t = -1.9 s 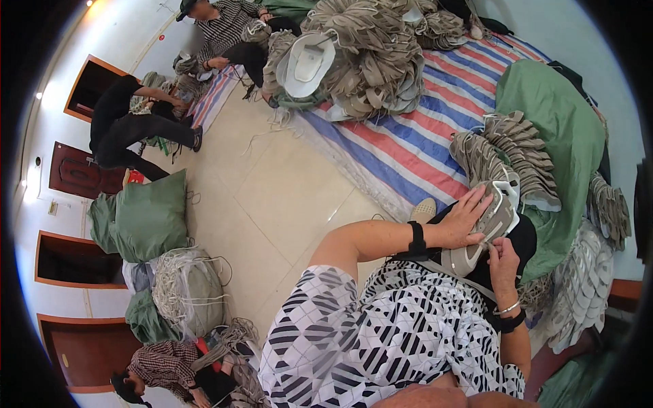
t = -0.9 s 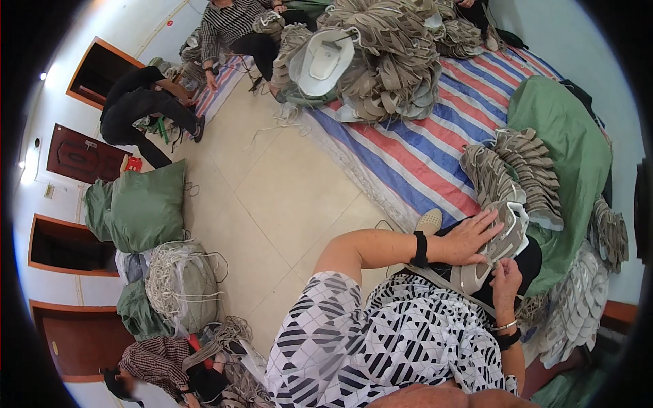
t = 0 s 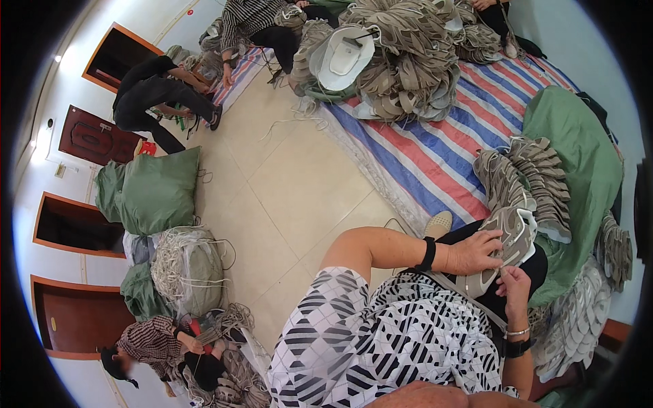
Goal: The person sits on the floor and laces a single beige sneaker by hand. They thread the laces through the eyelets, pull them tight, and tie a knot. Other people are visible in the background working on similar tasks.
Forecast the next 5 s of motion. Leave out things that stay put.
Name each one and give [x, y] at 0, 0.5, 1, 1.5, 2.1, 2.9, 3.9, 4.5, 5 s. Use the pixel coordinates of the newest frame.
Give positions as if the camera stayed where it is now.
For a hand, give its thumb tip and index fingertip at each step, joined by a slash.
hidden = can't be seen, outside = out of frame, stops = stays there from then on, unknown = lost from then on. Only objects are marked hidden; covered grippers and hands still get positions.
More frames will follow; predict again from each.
flat beige shoelace: [499, 267] [500, 267] [500, 266] [499, 265] [502, 264] [501, 272] [507, 268] [492, 255] [498, 269]
left hand: [486, 265]/[498, 263] [491, 267]/[495, 261] [495, 260]/[500, 253] [492, 267]/[491, 254] [494, 269]/[488, 262] [489, 255]/[488, 264] [179, 119]/[175, 120] [461, 166]/[458, 173] [500, 260]/[494, 258]
right hand: [504, 270]/[501, 272] [503, 269]/[502, 271] [503, 269]/[502, 269] [504, 269]/[502, 269] [504, 269]/[501, 269] [507, 291]/[504, 294] outside [530, 282]/[528, 276] [503, 279]/[504, 279]

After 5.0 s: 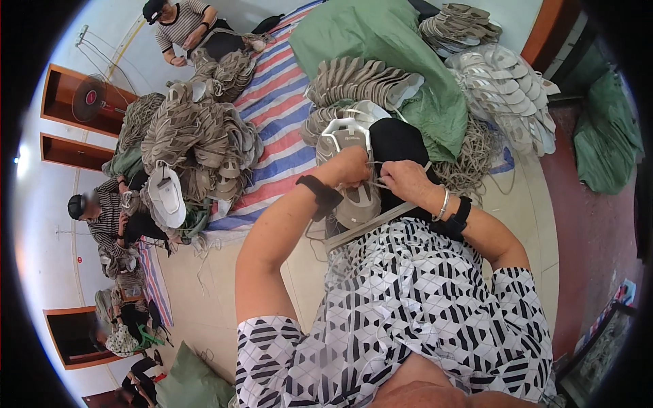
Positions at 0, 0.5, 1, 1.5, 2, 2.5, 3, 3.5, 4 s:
flat beige shoelace: [372, 180] [369, 176] [373, 175] [367, 180] [368, 178] [365, 184] [362, 171] [374, 172] [375, 173]
left hand: [365, 174]/[360, 179] [367, 173]/[364, 175] [372, 174]/[374, 173] [351, 147]/[361, 153] [364, 173]/[359, 179] [364, 179]/[358, 185] [353, 143]/[355, 151] [367, 158]/[363, 167] [371, 152]/[374, 157]
right hand: [385, 178]/[388, 177] [378, 174]/[380, 175] [373, 174]/[374, 183] [383, 182]/[383, 172] [379, 182]/[381, 175] [377, 182]/[379, 178] [365, 164]/[373, 165] [374, 124]/[378, 135] [350, 130]/[357, 135]

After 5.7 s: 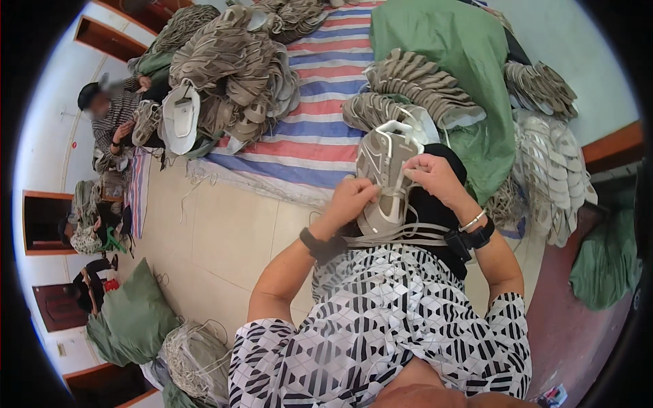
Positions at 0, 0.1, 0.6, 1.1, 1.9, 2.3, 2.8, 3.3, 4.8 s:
beige and white sneaker upper: [387, 177] [384, 181] [385, 172] [385, 178] [379, 189] [377, 184] stops
flat beige shoelace: [393, 190] [391, 190] [405, 179] [399, 181] [386, 189] [377, 190] [379, 188] [369, 190] [378, 192]
left hand: [378, 191]/[372, 200] [380, 191]/[374, 195] [398, 186]/[394, 182] [391, 191]/[390, 187] [374, 188]/[378, 174] [365, 193]/[367, 180] [362, 182]/[372, 169] [369, 138]/[376, 134] [360, 151]/[374, 136]
right hand: [414, 169]/[412, 175] [400, 159]/[399, 166] [401, 168]/[402, 177] [399, 167]/[400, 177] [396, 183]/[394, 181] [379, 182]/[381, 188] [386, 168]/[388, 166] [381, 181]/[382, 183] [409, 126]/[410, 129]

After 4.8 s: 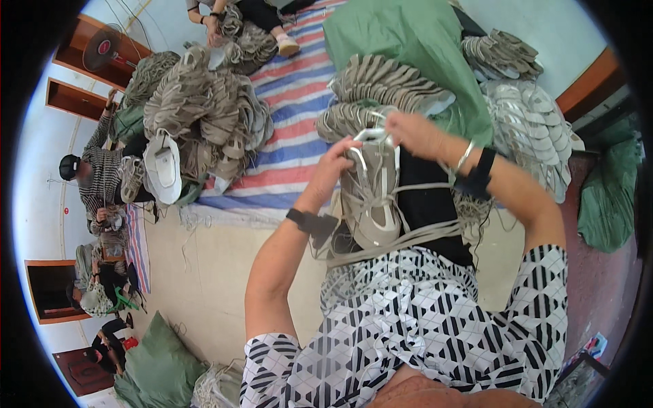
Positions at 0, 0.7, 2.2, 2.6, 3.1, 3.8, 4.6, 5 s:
flat beige shoelace: [377, 199] [377, 198] [389, 189] [406, 183] [434, 174] [381, 194] [392, 196] [396, 184]
left hand: [349, 164]/[358, 146] [364, 166]/[356, 138] [375, 188]/[378, 170] [357, 199]/[376, 183] [421, 177]/[419, 191] [363, 207]/[355, 200] [371, 200]/[373, 192] [379, 209]/[381, 197]
right hand: [389, 128]/[391, 130] [381, 125]/[382, 129] [416, 95]/[409, 101] unknown

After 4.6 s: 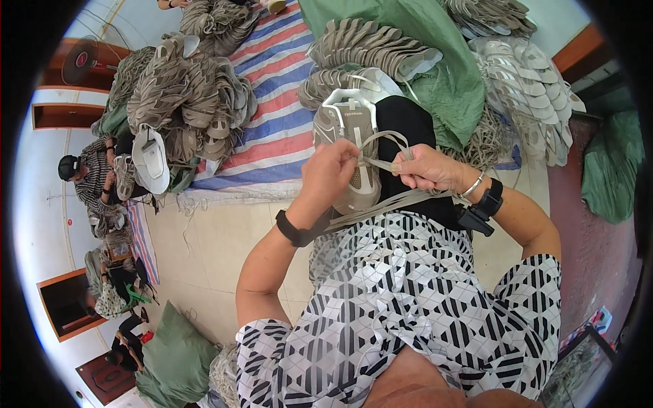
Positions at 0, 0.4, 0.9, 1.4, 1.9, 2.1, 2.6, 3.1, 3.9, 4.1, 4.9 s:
flat beige shoelace: [373, 158] [376, 146] [359, 148] [359, 146] [376, 134] [362, 144] [360, 150] [352, 153] [356, 157] [353, 158] [351, 162]
left hand: [352, 165]/[353, 156] [361, 173]/[361, 161] [360, 177]/[342, 152] [341, 168]/[339, 154] [347, 143]/[354, 146] [241, 118]/[244, 127] [130, 257]/[129, 256] [319, 136]/[326, 142] [329, 157]/[335, 165] [329, 157]/[334, 168] [336, 155]/[332, 152]
right hand: [397, 170]/[399, 177] [398, 147]/[405, 154] [385, 74]/[394, 82] [400, 45]/[409, 60] [417, 86]/[415, 95] [491, 105]/[482, 114] [545, 160]/[545, 153] [375, 113]/[369, 107] [382, 150]/[386, 149] [381, 147]/[384, 147] [379, 154]/[374, 147]

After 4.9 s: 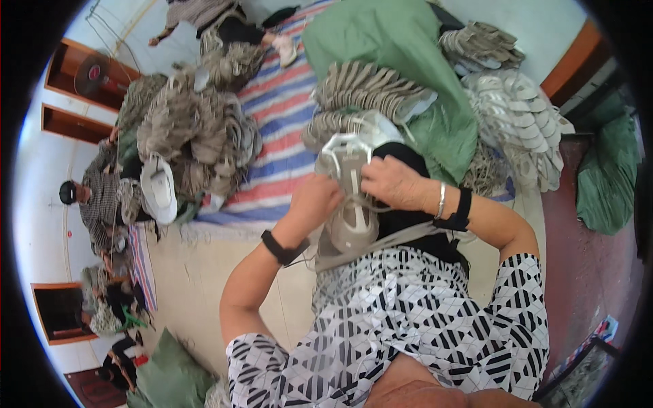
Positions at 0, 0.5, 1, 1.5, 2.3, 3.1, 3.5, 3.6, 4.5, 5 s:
flat beige shoelace: [354, 202] [359, 200] [363, 195] [373, 202] [364, 197] [357, 192] [359, 193] stops
left hand: [340, 194]/[337, 191] [344, 196]/[341, 187] [369, 156]/[366, 162] [373, 193]/[371, 187] [352, 169]/[350, 168] [177, 204]/[174, 199] [286, 185]/[288, 175] [329, 193]/[333, 182] [329, 183]/[321, 178] [333, 202]/[323, 197]
right hand: [380, 195]/[375, 188] [378, 199]/[379, 192] [383, 197]/[383, 195] [383, 192]/[384, 190] [373, 175]/[365, 170] [546, 135]/[542, 129] [415, 187]/[410, 190] [394, 218]/[393, 216] [383, 178]/[384, 182] [440, 158]/[436, 159]

